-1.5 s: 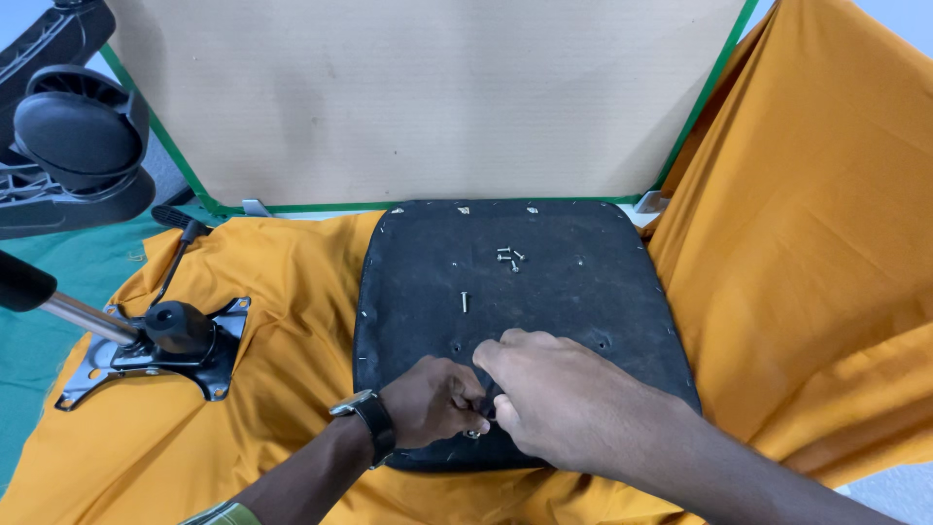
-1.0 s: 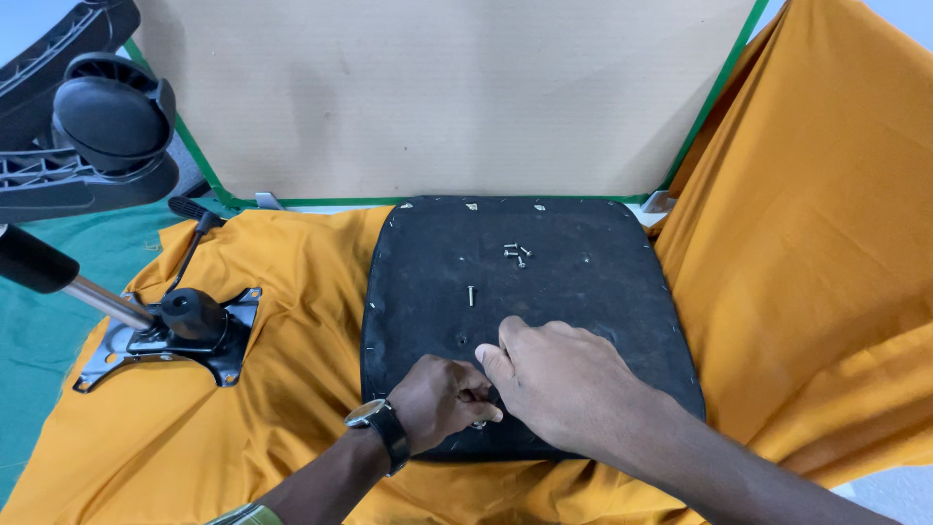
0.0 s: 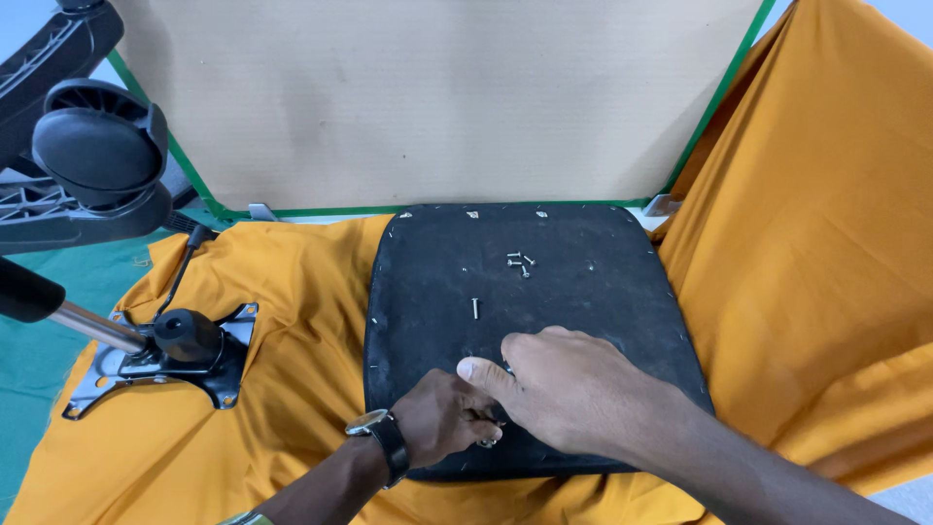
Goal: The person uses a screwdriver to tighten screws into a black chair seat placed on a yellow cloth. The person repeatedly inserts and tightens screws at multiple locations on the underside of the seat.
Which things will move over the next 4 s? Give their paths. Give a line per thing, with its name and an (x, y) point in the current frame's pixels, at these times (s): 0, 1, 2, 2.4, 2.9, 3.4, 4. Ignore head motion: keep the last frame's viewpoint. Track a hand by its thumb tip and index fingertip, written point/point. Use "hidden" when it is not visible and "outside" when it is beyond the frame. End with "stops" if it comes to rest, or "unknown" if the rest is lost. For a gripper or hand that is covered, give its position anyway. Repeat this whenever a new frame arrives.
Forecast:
black-handled screwdriver: (500, 413) (521, 404) (525, 375) (527, 376) (520, 381) (521, 374) (519, 364)
long silver screw: (485, 442) (495, 436) (501, 435) (501, 441) (486, 418) (484, 413) (488, 403)
left hand: (496, 430)/(501, 416) (485, 447)/(503, 414) (506, 466)/(493, 431) (501, 444)/(497, 438) (485, 433)/(483, 408) (474, 439)/(469, 399) (469, 433)/(467, 392)
right hand: (472, 366)/(535, 399) (526, 398)/(528, 386) (539, 358)/(562, 357) (535, 358)/(558, 357) (540, 372)/(559, 380) (537, 364)/(552, 365) (533, 355)/(552, 348)

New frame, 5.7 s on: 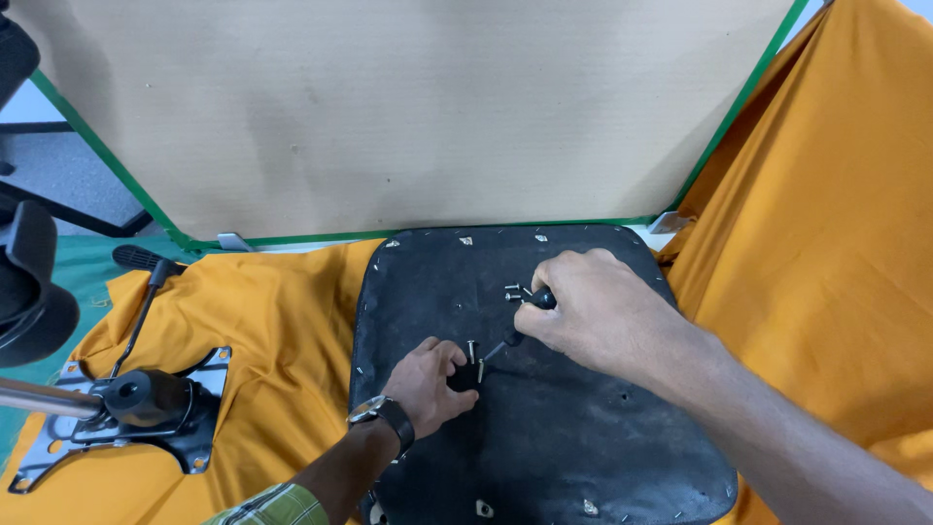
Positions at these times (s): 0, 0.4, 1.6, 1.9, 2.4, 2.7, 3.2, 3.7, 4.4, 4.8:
black-handled screwdriver: (522, 327) (517, 312) (511, 309) (513, 311) (533, 349) (541, 379) (549, 392) (564, 383) (601, 381) (612, 386)
long silver screw: (481, 370) (478, 350) stops
left hand: (474, 397)/(458, 365) (476, 380)/(451, 342) (479, 392)/(481, 353) (475, 396)/(481, 353) (465, 428)/(450, 397) (471, 461)/(447, 432) (494, 507)/(466, 447) (549, 503)/(521, 457) (584, 508)/(584, 499) (577, 504)/(573, 507)
right hand: (529, 314)/(556, 323) (521, 298)/(546, 298) (518, 297)/(539, 290) (523, 300)/(550, 316) (530, 341)/(552, 312) (543, 383)/(558, 341) (546, 400)/(562, 363) (537, 407)/(540, 402) (588, 391)/(606, 403) (594, 395)/(611, 402)

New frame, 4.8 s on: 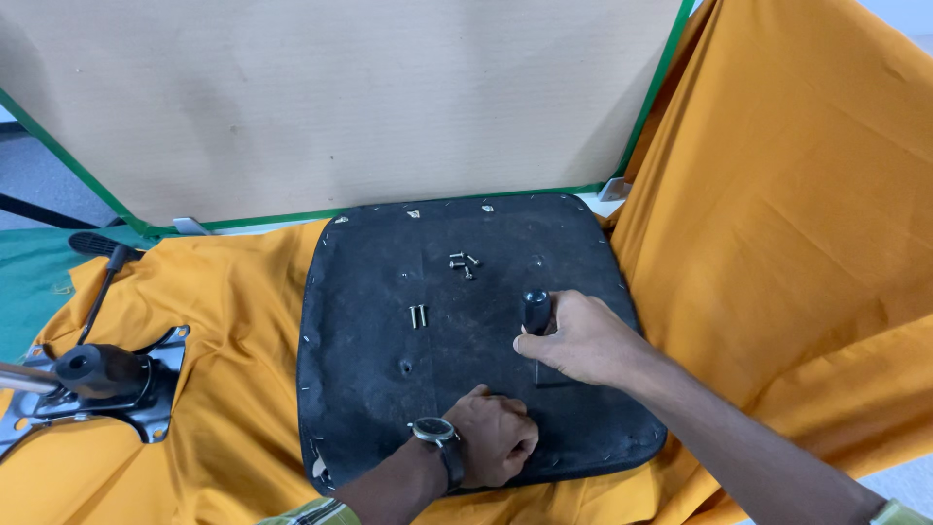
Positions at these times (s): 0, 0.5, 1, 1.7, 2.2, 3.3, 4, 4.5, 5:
black-handled screwdriver: (536, 334) (542, 352) (532, 370) (517, 377) (518, 376) (518, 381) (517, 405) (516, 416) (529, 414)
left hand: (519, 454)/(516, 459) (519, 457)/(509, 437) (506, 473)/(512, 436) (513, 459)/(505, 447) (518, 451)/(504, 435) (520, 462)/(518, 445) (521, 460)/(520, 454) (522, 460)/(508, 460) (514, 465)/(514, 455)
right hand: (519, 343)/(537, 349) (531, 353)/(557, 330) (523, 369)/(551, 346) (508, 389)/(523, 336) (508, 378)/(534, 317) (516, 399)/(514, 377) (531, 429)/(503, 422) (472, 429)/(533, 418) (518, 388)/(539, 394)

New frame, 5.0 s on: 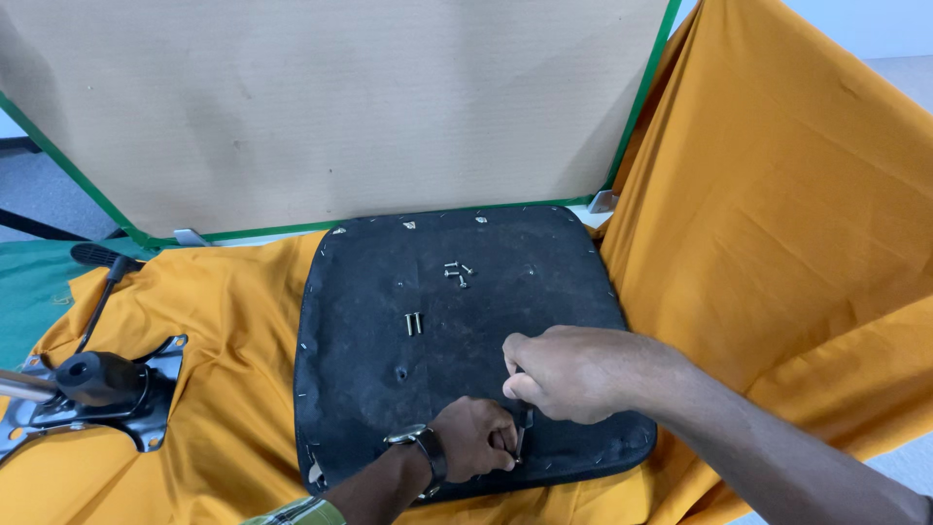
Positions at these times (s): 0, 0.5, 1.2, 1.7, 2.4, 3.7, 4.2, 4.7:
black-handled screwdriver: (525, 410) (524, 408) (517, 400) (524, 395) (515, 390) (520, 397) stops
left hand: (512, 464)/(511, 456) (488, 449)/(505, 421) (533, 434)/(513, 398) (516, 424)/(507, 399) (521, 419)/(505, 400) (518, 425)/(511, 415) (535, 427)/(516, 394) (516, 454)/(511, 421)
right hand: (513, 384)/(534, 391) (539, 400)/(504, 395) (479, 367)/(506, 385) (508, 374)/(510, 347) (493, 369)/(500, 342) (535, 389)/(475, 371) (496, 366)/(544, 377) (498, 378)/(536, 372)

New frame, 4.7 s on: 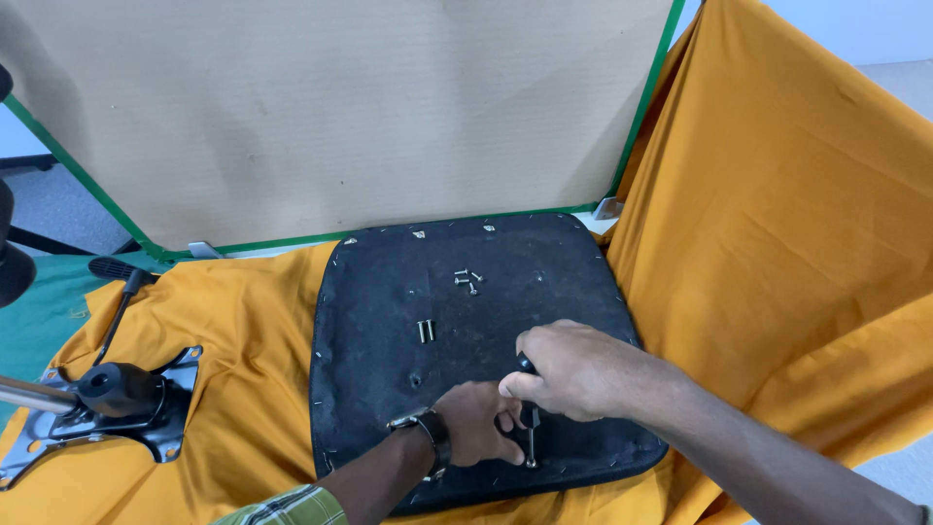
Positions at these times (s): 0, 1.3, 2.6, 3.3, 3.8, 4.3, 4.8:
black-handled screwdriver: (531, 407) (542, 419) (550, 408) (535, 427) (538, 419) (547, 413) (552, 406)
left hand: (522, 461)/(516, 429) (526, 468)/(517, 462) (532, 464)/(538, 457) (532, 472)/(516, 465) (539, 472)/(521, 463) (507, 461)/(529, 453) (535, 458)/(536, 455)
right hand: (505, 385)/(542, 380) (512, 373)/(561, 380) (586, 408)/(552, 431) (500, 383)/(552, 394) (514, 378)/(543, 386) (559, 392)/(544, 386) (595, 394)/(539, 379)

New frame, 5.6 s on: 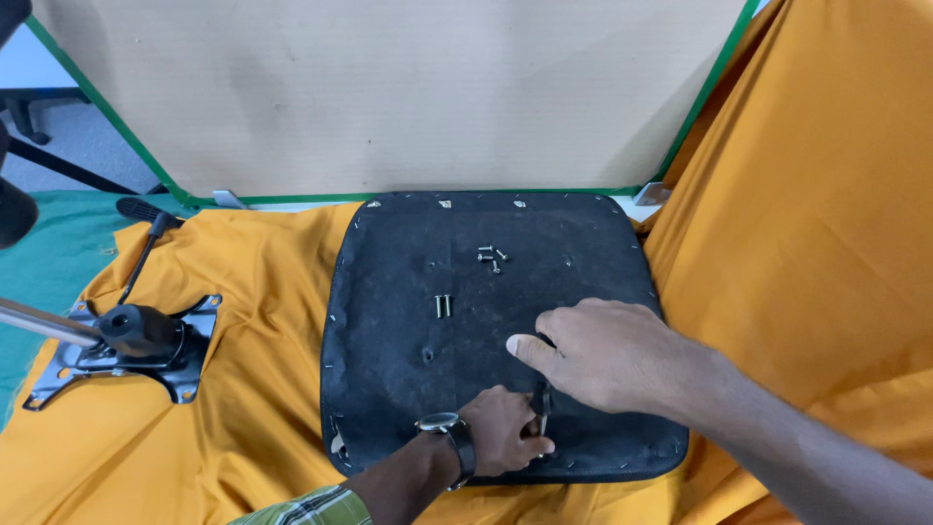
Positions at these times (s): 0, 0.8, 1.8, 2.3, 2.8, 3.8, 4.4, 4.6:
black-handled screwdriver: (547, 392) (543, 394) (551, 396) (540, 429) (531, 392) (544, 398) (550, 387) (551, 384)
left hand: (548, 449)/(528, 438) (542, 432)/(529, 430) (576, 421)/(538, 397) (535, 443)/(540, 414) (548, 440)/(520, 409) (540, 422)/(534, 416) (568, 421)/(537, 390) (576, 417)/(546, 379)
right hand: (516, 342)/(564, 367) (534, 386)/(517, 381) (531, 347)/(572, 373) (550, 427)/(525, 422) (508, 409)/(511, 387) (567, 402)/(531, 394) (527, 353)/(565, 365) (529, 350)/(567, 363)

